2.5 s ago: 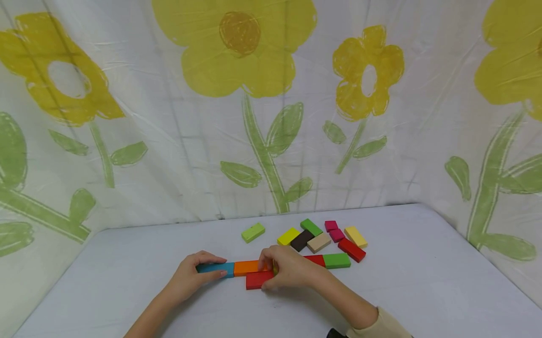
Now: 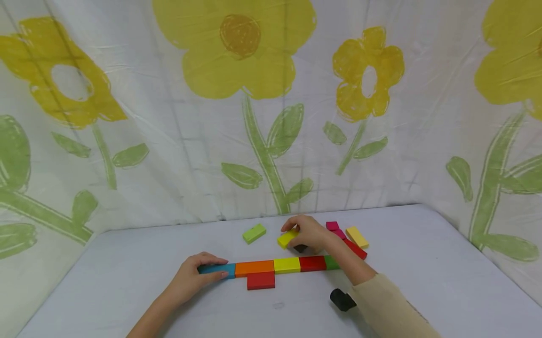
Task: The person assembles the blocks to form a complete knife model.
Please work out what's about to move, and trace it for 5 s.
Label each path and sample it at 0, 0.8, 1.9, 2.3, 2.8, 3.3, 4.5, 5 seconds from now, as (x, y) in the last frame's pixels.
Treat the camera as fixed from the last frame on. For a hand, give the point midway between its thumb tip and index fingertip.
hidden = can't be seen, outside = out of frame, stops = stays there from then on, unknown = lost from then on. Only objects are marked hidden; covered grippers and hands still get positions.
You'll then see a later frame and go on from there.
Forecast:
bright yellow block: (288, 238) (284, 237) (271, 257) (265, 272) (259, 287) (259, 295) stops
right hand: (281, 240) (277, 237) (263, 260) (256, 274) (250, 291) (250, 298) stops

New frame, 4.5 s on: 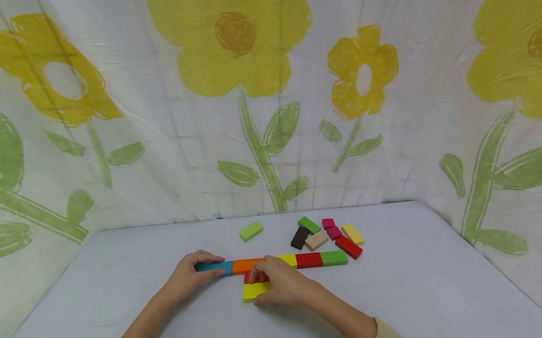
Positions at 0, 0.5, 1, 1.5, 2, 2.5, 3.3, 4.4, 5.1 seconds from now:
green block: (309, 224) (309, 224) (309, 224) (309, 224) (309, 224) (309, 224) (308, 224) (293, 225) (275, 246)
right hand: (249, 295) (249, 295) (254, 280) (276, 240) (295, 222) (303, 223) (303, 224) (286, 225) (268, 247)

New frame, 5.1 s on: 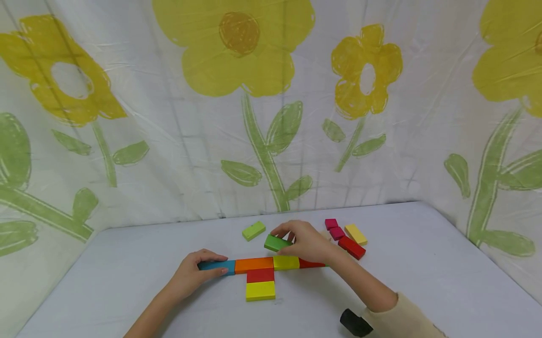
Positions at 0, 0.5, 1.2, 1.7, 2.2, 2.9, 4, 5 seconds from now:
green block: (278, 245) (267, 265) (263, 285) (260, 301) (260, 309) (260, 312) (260, 307) (261, 306)
right hand: (271, 246) (260, 266) (254, 286) (252, 300) (251, 309) (247, 314) (247, 307) (262, 290)

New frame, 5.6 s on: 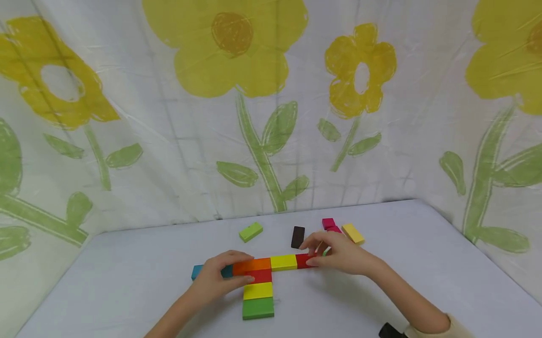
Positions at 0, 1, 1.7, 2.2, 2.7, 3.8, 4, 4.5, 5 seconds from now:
red block: (349, 247) (349, 247) (352, 247) (352, 246) (353, 244) (322, 232) (316, 231) (300, 243) (291, 256)
left hand: (251, 269) (256, 288) stops
right hand: (301, 257) (345, 238) (352, 248) (349, 248) (349, 245) (318, 234) (312, 234) (295, 245) (286, 258)

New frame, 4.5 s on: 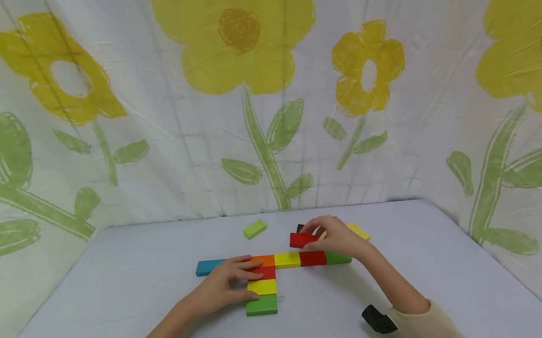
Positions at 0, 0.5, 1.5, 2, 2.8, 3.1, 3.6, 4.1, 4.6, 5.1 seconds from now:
red block: (304, 241) (295, 254) (289, 270) stops
right hand: (299, 243) (290, 256) (284, 270) (284, 273) (284, 273) (284, 273) (292, 259) (292, 243) (272, 230) (255, 227)

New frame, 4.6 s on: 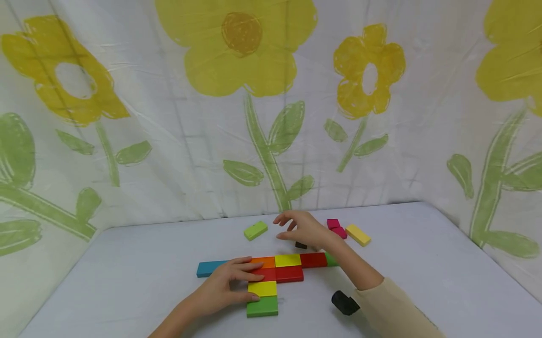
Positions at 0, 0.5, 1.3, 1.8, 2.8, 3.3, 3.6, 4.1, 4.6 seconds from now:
light lime-green block: (256, 230) (256, 230) (257, 232) (262, 232) (277, 246) (283, 259) (287, 265) (291, 278) (291, 285)
right hand: (273, 232) (256, 229) (255, 233) (260, 233) (274, 246) (279, 259) (284, 267) (287, 278) (286, 287)

